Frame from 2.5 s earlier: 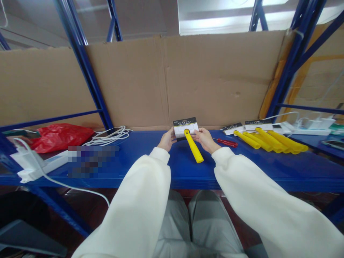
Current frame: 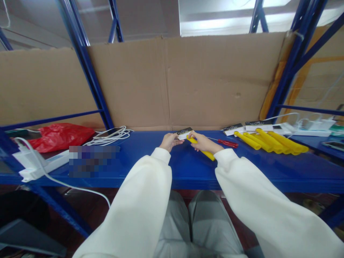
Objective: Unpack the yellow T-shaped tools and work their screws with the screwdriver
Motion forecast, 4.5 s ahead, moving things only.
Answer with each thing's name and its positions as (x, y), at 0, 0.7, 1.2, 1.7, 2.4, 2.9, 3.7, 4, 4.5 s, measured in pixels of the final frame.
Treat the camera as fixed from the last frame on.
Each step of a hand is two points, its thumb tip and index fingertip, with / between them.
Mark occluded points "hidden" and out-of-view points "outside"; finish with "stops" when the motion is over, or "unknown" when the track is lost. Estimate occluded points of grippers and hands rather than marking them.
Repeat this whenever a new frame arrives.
yellow T-shaped tool: (199, 146) (227, 128) (254, 137) stops
black and white cardboard sleeve: (185, 133) (223, 110) (244, 127) stops
red-handled screwdriver: (222, 142) (222, 142) (222, 142) (222, 142) (222, 142) (219, 140) (232, 140) stops
left hand: (179, 136)/(182, 133) (179, 132)/(177, 132) (180, 135)/(179, 134) (173, 140)/(172, 134) (138, 139)/(129, 136) (154, 130)/(153, 122) (173, 137)/(176, 135) stops
right hand: (191, 146)/(187, 139) (222, 125)/(216, 118) (245, 131)/(243, 135) (226, 132)/(222, 131) (224, 135)/(220, 134) (218, 142)/(219, 142) (230, 140)/(233, 140) (232, 140)/(234, 140) (228, 137)/(229, 133)

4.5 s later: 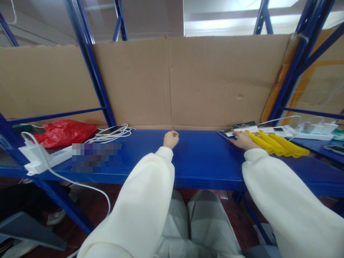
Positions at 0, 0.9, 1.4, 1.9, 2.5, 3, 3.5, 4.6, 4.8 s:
yellow T-shaped tool: (258, 140) (257, 139) (253, 131) (194, 137) (193, 140) (188, 141) (188, 140) (170, 132) (169, 134)
black and white cardboard sleeve: (245, 128) (245, 127) (241, 121) (186, 131) (189, 131) (187, 134) (187, 133) (188, 135) (198, 133)
left hand: (175, 137)/(179, 136) (176, 137)/(180, 137) (176, 137)/(180, 135) (186, 136)/(185, 134) (191, 135)/(190, 135) (187, 131)/(189, 134) (188, 132)/(191, 134) (169, 124)/(171, 127) (171, 130)/(169, 128)
right hand: (229, 138)/(230, 134) (247, 134)/(250, 133) (247, 131)/(250, 127) (197, 139)/(196, 135) (192, 135)/(192, 133) (195, 137)/(195, 137) (195, 135)/(195, 137) (198, 131)/(198, 135) (205, 131)/(206, 134)

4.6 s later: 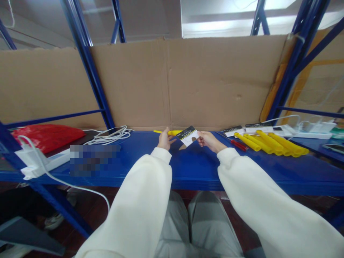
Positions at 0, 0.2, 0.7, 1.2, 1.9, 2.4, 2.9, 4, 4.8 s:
yellow T-shaped tool: (169, 133) (168, 135) (173, 138) (177, 139) (184, 143) (186, 146) (189, 148) (178, 144) (179, 144)
black and white cardboard sleeve: (188, 136) (198, 133) (202, 137) (204, 135) (207, 132) stops
left hand: (168, 125)/(170, 128) (170, 131)/(168, 129) (174, 134)/(173, 133) (179, 136)/(178, 133) (186, 139)/(186, 136) (188, 142)/(186, 136) (191, 146)/(187, 137) (184, 137)/(183, 134) (184, 137)/(185, 136)
right hand: (197, 132)/(197, 136) (205, 131)/(205, 134) (207, 138)/(205, 135) unknown

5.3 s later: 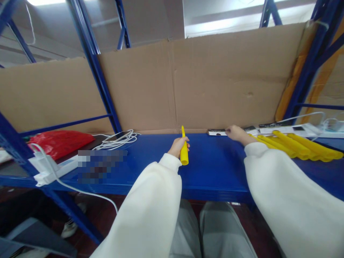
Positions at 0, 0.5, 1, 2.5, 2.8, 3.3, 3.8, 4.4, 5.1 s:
red-handled screwdriver: hidden (243, 143) (245, 141) (223, 144) (222, 144) stops
left hand: (189, 140)/(188, 139) (189, 144)/(190, 143) (189, 145)/(189, 144) (189, 147)/(190, 147) stops
right hand: (225, 132)/(224, 132) (241, 145)/(243, 143) (239, 139)/(243, 139) (225, 145)/(225, 144) (224, 145)/(225, 144) (224, 145)/(224, 144) (224, 145)/(224, 144) (223, 146)/(225, 145) (224, 146)/(222, 146)

